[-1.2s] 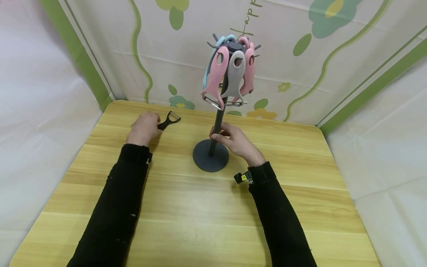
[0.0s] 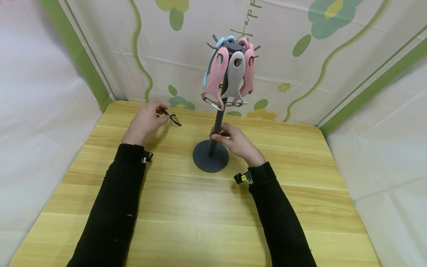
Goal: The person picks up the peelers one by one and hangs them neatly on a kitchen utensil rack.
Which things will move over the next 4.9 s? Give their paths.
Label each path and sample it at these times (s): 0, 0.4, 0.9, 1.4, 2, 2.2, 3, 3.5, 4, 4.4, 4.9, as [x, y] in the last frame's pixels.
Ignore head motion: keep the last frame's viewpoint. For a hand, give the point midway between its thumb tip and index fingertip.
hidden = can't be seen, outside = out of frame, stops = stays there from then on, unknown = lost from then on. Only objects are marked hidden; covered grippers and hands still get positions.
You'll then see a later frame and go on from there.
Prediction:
black peeler: [169, 116] [173, 106] [172, 102] [171, 98] [171, 95] [169, 93] [169, 89] [173, 86] [181, 77] [188, 67] [197, 59]
left hand: [167, 114] [169, 103] [168, 93] [169, 85] [170, 81] [169, 80] [170, 76] [175, 73] [185, 61] [192, 51] [204, 44]

